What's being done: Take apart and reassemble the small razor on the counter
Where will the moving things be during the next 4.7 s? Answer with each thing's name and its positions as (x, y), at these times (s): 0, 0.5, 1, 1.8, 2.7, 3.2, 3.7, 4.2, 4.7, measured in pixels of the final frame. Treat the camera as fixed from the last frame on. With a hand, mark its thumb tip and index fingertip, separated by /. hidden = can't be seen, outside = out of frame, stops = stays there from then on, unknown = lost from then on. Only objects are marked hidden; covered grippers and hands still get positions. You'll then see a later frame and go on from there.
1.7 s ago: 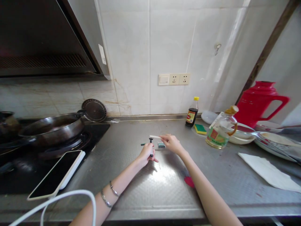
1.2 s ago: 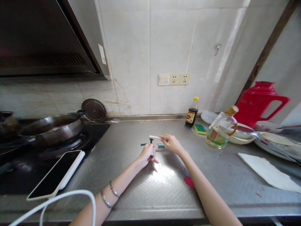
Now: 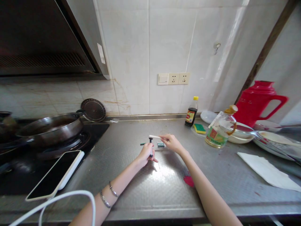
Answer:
black and silver razor handle: (151, 148) (151, 147) (151, 145) (151, 137) (154, 139) stops
white toothbrush: (161, 138) (162, 137) (164, 136) (168, 139) (163, 155) stops
left hand: (154, 145)/(154, 144) (154, 144)/(153, 144) (155, 139)/(153, 141) (154, 140)/(154, 140) (157, 142)/(156, 143) stops
right hand: (162, 139)/(158, 137) (162, 139)/(159, 137) (165, 137)/(160, 134) (166, 135)/(163, 134) (161, 148)/(161, 150) stops

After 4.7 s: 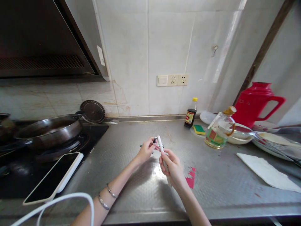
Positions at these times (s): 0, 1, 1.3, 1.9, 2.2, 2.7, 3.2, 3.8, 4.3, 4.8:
white toothbrush: (164, 158) (159, 161) (170, 158) (167, 158) (165, 159) (168, 142) (163, 136) stops
right hand: (162, 152)/(160, 153) (158, 161)/(155, 162) (170, 159)/(168, 151) (166, 163)/(163, 153) (166, 164)/(163, 154) (167, 144)/(164, 136) (161, 137)/(157, 135) stops

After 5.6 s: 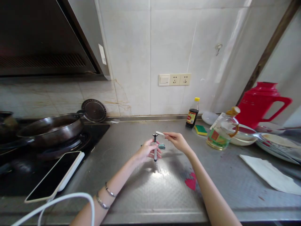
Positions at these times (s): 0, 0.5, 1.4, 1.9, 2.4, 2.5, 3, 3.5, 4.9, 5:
black and silver razor handle: (155, 148) (155, 142) (156, 145) (154, 147) (155, 148) (155, 148) (153, 146) (147, 139) stops
white toothbrush: (167, 136) (169, 140) (169, 141) (170, 136) (167, 137) (167, 138) (170, 134) (168, 136) (160, 155) (161, 154)
left hand: (159, 144)/(159, 144) (157, 144)/(159, 143) (160, 147)/(163, 145) (158, 143)/(158, 144) (159, 144)/(159, 145) (159, 144)/(159, 145) (157, 142)/(156, 142) (150, 135)/(149, 135) stops
right hand: (166, 137)/(162, 134) (167, 140)/(162, 139) (169, 142)/(164, 140) (168, 137)/(164, 134) (165, 138)/(161, 136) (165, 139)/(161, 137) (169, 134)/(165, 130) (167, 137)/(165, 135) (159, 153)/(155, 151) (161, 146)/(157, 145)

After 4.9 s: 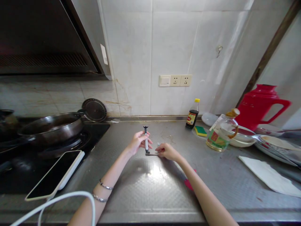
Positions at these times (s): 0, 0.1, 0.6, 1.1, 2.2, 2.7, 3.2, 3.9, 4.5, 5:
green razor blade cartridge: (162, 146) (162, 146) (162, 146) (161, 145) (161, 145) (160, 143) (156, 139) (154, 140) (155, 140) (157, 134)
left hand: (149, 135)/(149, 135) (150, 136)/(149, 135) (152, 139)/(151, 138) (153, 140)/(151, 138) (153, 140)/(152, 139) (152, 139)/(151, 138) (154, 140)/(152, 138) (153, 140)/(151, 137) (151, 137)/(149, 135) (152, 136)/(149, 136)
right hand: (159, 154)/(155, 151) (161, 146)/(157, 145) (163, 142)/(161, 142) (163, 144)/(161, 145) (162, 145)/(161, 146) (161, 142)/(161, 144) (158, 140)/(157, 141) (157, 142)/(155, 140) (159, 139)/(158, 141) (161, 134)/(159, 136)

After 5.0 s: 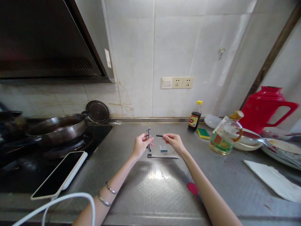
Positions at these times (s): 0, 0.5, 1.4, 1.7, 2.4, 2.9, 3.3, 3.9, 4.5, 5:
black and silver razor handle: (149, 141) (151, 142) (153, 145) (154, 145) (154, 146) (155, 147) (149, 143) (146, 142) (154, 145) (154, 146)
green razor blade cartridge: (159, 136) (154, 133) (154, 135) (154, 135) (154, 136) (154, 136) (150, 131) (145, 131) (153, 137) (151, 139)
left hand: (154, 138)/(151, 138) (157, 144)/(152, 144) (159, 147)/(155, 149) (160, 147)/(155, 149) (161, 146)/(157, 149) (160, 146)/(157, 149) (153, 138)/(152, 136) (149, 136)/(149, 135) (143, 144)/(145, 144) (143, 148)/(143, 146)
right hand: (164, 136)/(162, 138) (158, 133)/(156, 134) (158, 136)/(157, 137) (158, 136)/(156, 137) (158, 136)/(157, 137) (158, 136)/(157, 138) (159, 134)/(157, 134) (148, 150)/(151, 153) (157, 150)/(158, 152) (155, 151)/(157, 152)

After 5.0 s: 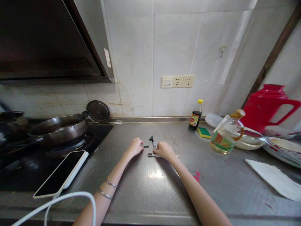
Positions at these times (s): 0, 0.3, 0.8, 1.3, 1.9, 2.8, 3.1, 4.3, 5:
green razor blade cartridge: (146, 146) (146, 146) (146, 146) (146, 147) (156, 141) (165, 143) (164, 147) hidden hidden
left hand: (143, 147)/(144, 145) (143, 147)/(144, 146) (143, 147)/(144, 148) (143, 147)/(144, 147) (152, 142)/(153, 142) (159, 146)/(160, 140) (162, 150)/(163, 143) (149, 133)/(150, 133) (143, 135)/(143, 135)
right hand: (155, 151)/(157, 152) (159, 139)/(162, 147) (168, 134)/(167, 141) (167, 134)/(167, 142) (160, 138)/(159, 139) (165, 141)/(165, 144) (165, 144)/(164, 145) (158, 143)/(158, 144) (155, 147)/(155, 144)

